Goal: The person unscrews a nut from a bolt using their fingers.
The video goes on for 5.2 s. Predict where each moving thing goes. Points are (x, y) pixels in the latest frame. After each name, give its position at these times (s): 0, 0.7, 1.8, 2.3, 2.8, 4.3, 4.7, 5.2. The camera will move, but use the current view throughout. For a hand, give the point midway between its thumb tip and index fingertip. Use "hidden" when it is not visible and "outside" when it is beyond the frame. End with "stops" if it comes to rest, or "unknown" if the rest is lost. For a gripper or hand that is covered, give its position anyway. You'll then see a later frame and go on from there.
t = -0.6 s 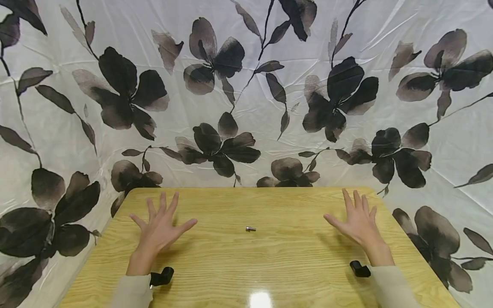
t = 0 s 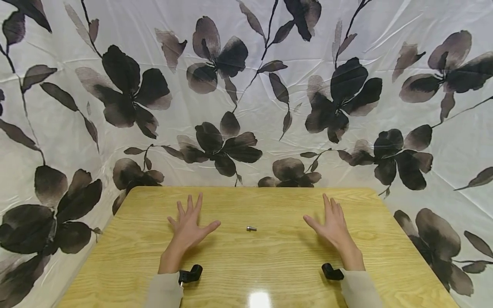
silver metal bolt: (252, 228) (252, 228) (252, 228) (252, 228) (252, 230) (253, 218) stops
small silver nut: (250, 228) (250, 228) (250, 228) (250, 228) (251, 230) (255, 218) stops
left hand: (204, 205) (229, 213) (239, 219) (240, 223) (242, 229) (245, 218) stops
right hand: (308, 204) (279, 206) (250, 222) (250, 226) (247, 230) (249, 217) stops

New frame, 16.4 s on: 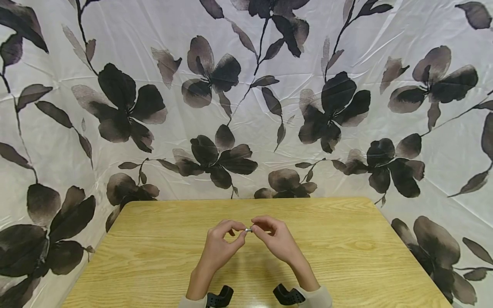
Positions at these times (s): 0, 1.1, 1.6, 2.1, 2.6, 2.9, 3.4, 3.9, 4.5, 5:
right hand: (244, 224) (243, 229) (244, 223) (243, 231) (240, 236) (241, 229) (243, 226) (240, 230) (241, 229) (242, 225)

